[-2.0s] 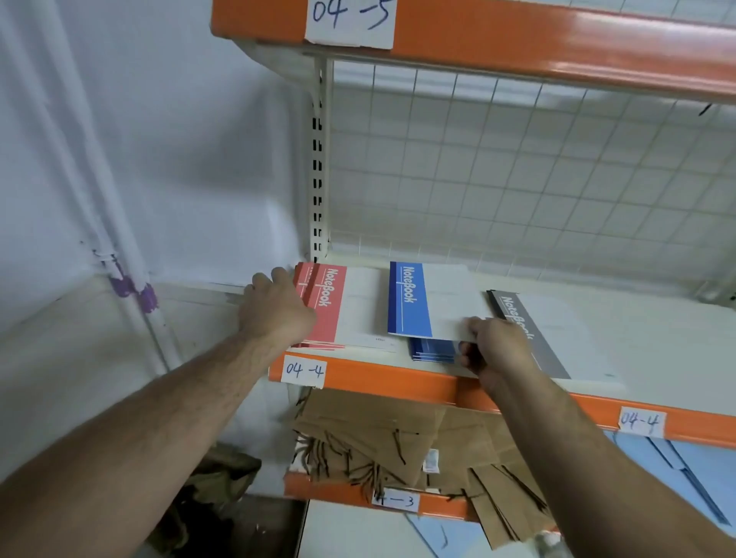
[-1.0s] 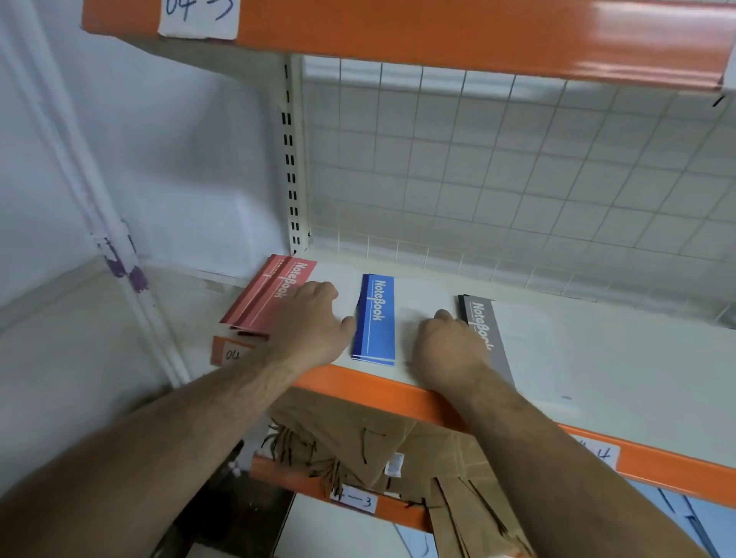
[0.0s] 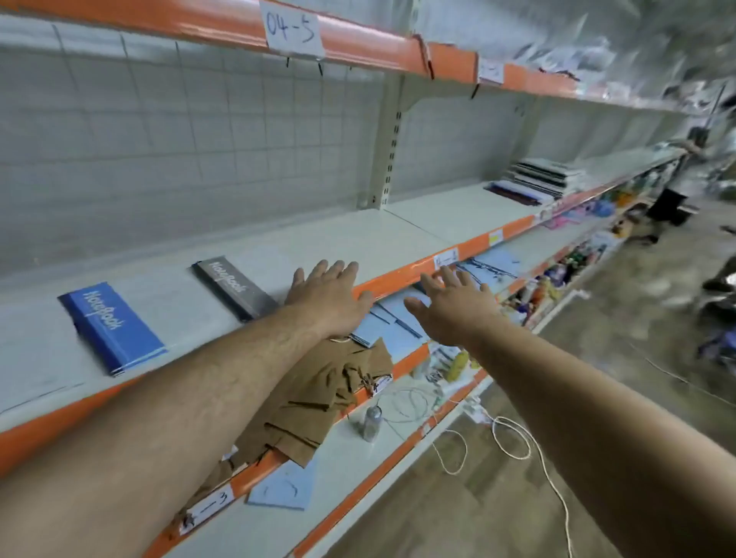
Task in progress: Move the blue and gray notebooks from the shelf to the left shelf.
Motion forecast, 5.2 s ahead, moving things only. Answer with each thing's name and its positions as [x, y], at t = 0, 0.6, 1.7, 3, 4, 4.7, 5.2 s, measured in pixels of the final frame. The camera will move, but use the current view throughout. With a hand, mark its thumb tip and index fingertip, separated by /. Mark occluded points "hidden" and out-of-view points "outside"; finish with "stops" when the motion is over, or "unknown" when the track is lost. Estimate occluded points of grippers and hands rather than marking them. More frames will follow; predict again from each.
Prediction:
left hand: [367, 287]/[352, 258] [571, 292]/[547, 266] [664, 245]/[653, 231] [641, 191]/[628, 184] [582, 165]/[565, 165] [589, 169]/[577, 171] [592, 169]/[580, 170]
right hand: [407, 295]/[423, 269] [602, 301]/[610, 278] [679, 247]/[692, 239] [647, 192]/[647, 185] [581, 160]/[578, 169] [581, 165]/[576, 166] [585, 167]/[581, 167]

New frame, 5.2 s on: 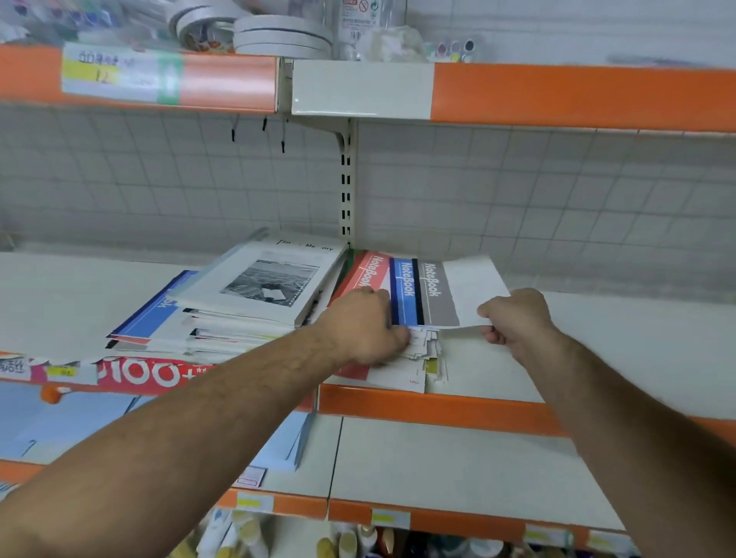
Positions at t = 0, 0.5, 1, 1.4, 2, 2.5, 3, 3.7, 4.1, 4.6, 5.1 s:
blue and white notebook: [428, 292] [428, 287] [391, 284] [302, 275] outside outside outside outside outside outside outside
gray and white notebook: [465, 292] [466, 293] [434, 290] [353, 266] [94, 364] outside outside outside outside outside outside
left hand: [409, 325]/[388, 311] [394, 285]/[388, 308] [349, 309]/[354, 296] [256, 316]/[263, 300] outside outside outside outside outside outside outside
right hand: [481, 315]/[483, 311] [482, 319]/[483, 317] [454, 319]/[457, 315] [372, 297]/[373, 294] [129, 384]/[119, 392] outside outside outside outside outside outside

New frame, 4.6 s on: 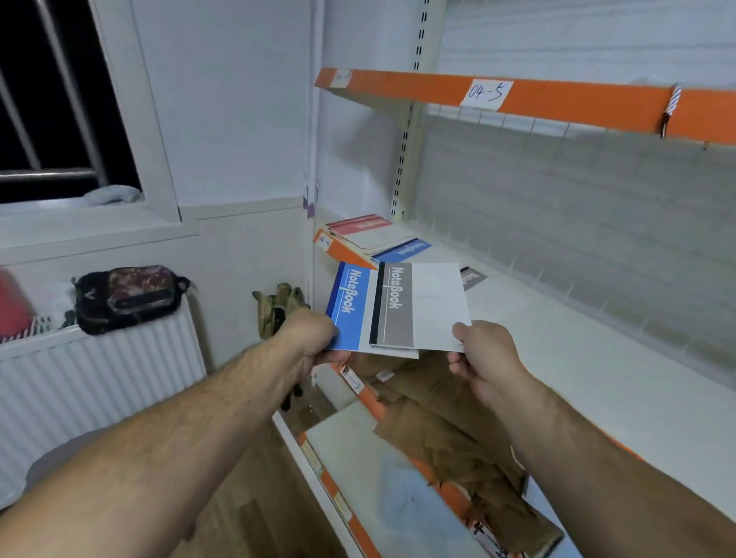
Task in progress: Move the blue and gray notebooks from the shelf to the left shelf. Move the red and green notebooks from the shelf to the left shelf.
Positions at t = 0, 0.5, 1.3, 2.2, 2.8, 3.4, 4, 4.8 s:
blue and white notebook: [373, 309] [394, 258] [423, 257] [414, 256] [414, 259] [414, 259] [414, 259] hidden
gray and white notebook: [421, 306] [431, 253] [466, 262] [483, 284] [474, 299] [476, 302] [476, 302] hidden
left hand: [333, 334]/[337, 328] [363, 264]/[364, 262] [393, 246]/[402, 240] [409, 244]/[416, 240] [427, 257]/[432, 247] [445, 270]/[450, 259] [501, 336]/[532, 319] outside
right hand: [456, 330]/[448, 330] [452, 264]/[447, 265] [468, 270]/[464, 268] [487, 293]/[482, 293] [477, 312]/[485, 321] [478, 307]/[500, 314] [494, 357]/[559, 373] unknown

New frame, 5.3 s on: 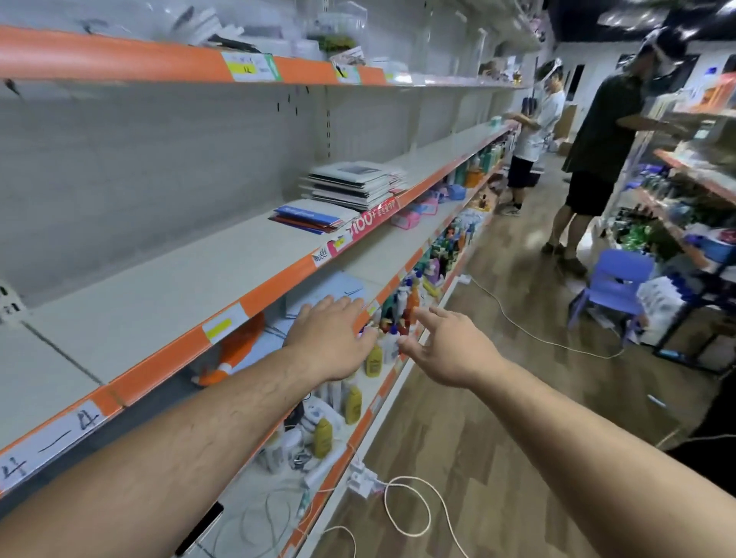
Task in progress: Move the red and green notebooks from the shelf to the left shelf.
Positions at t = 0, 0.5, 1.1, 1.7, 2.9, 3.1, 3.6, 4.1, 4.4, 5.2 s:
left hand: [374, 323]/[362, 293] [405, 251]/[398, 236] [434, 221]/[424, 208] [454, 191]/[440, 182] [396, 165]/[382, 165] [398, 169]/[392, 170] [401, 169]/[389, 165] [402, 171]/[386, 171] [399, 171]/[392, 169] [402, 171]/[379, 168]
right hand: [397, 334]/[414, 303] [417, 262]/[433, 246] [446, 228]/[453, 219] [465, 193]/[464, 185] [396, 160]/[402, 166] [393, 164]/[401, 166] [396, 165]/[399, 166] [396, 166]/[399, 168] stops

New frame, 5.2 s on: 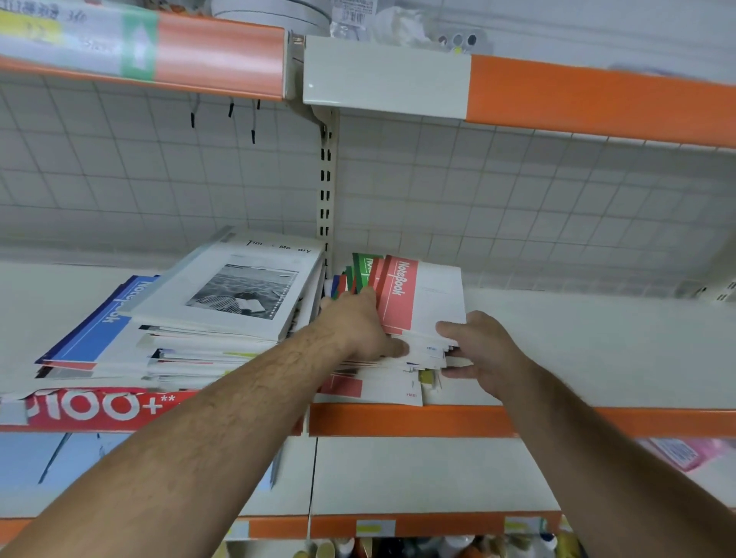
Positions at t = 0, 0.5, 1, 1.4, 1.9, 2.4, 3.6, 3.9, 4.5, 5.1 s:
pair of red and white notebooks: [420, 300] [429, 296] [455, 299] [456, 298] [470, 299] [416, 308] [393, 330] [386, 327] [15, 446] outside
green and white notebook: [389, 293] [393, 297] [406, 301] [411, 303] [433, 305] [420, 302] [453, 353] [490, 360] [114, 472] outside
left hand: [409, 349]/[374, 305] [411, 348]/[390, 315] [409, 351]/[396, 310] [406, 350]/[402, 309] [410, 350]/[389, 330] [379, 313]/[372, 315] [364, 372]/[368, 349] [358, 385]/[359, 357] outside unknown
right hand: [437, 331]/[443, 323] [457, 326]/[460, 325] [484, 326]/[483, 323] [480, 325]/[477, 320] [497, 326]/[500, 318] [464, 317]/[457, 309] [494, 373]/[484, 369] [508, 378]/[485, 355] [240, 429]/[217, 392] outside

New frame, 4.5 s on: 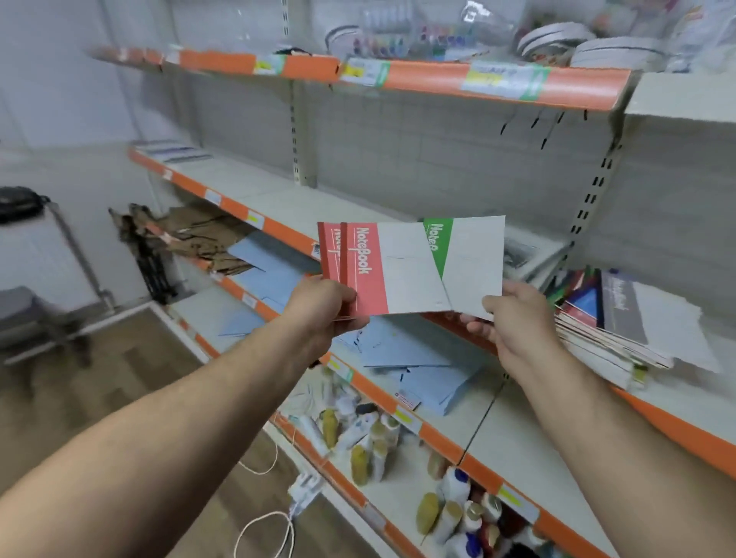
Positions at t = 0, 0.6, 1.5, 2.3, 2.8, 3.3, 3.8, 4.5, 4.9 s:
pair of red and white notebooks: [389, 268] [188, 248] [130, 198] [64, 172] [86, 154] [122, 138] [138, 130] [148, 140] [141, 137]
green and white notebook: [465, 265] [268, 231] [170, 188] [95, 166] [108, 150] [139, 137] [153, 130] [157, 136] [158, 136]
left hand: [350, 300]/[355, 289] [164, 278]/[164, 266] [108, 212]/[108, 205] [45, 181]/[44, 180] [70, 162]/[70, 158] [109, 143]/[114, 142] [131, 130]/[133, 133] [145, 140]/[142, 138] [146, 129]/[152, 125]
right hand: [488, 307]/[482, 283] [303, 258]/[284, 248] [204, 202]/[185, 194] [120, 176]/[109, 172] [128, 159]/[119, 154] [155, 144]/[150, 143] [161, 137]/[159, 134] [160, 139]/[161, 138] [159, 143]/[162, 141]

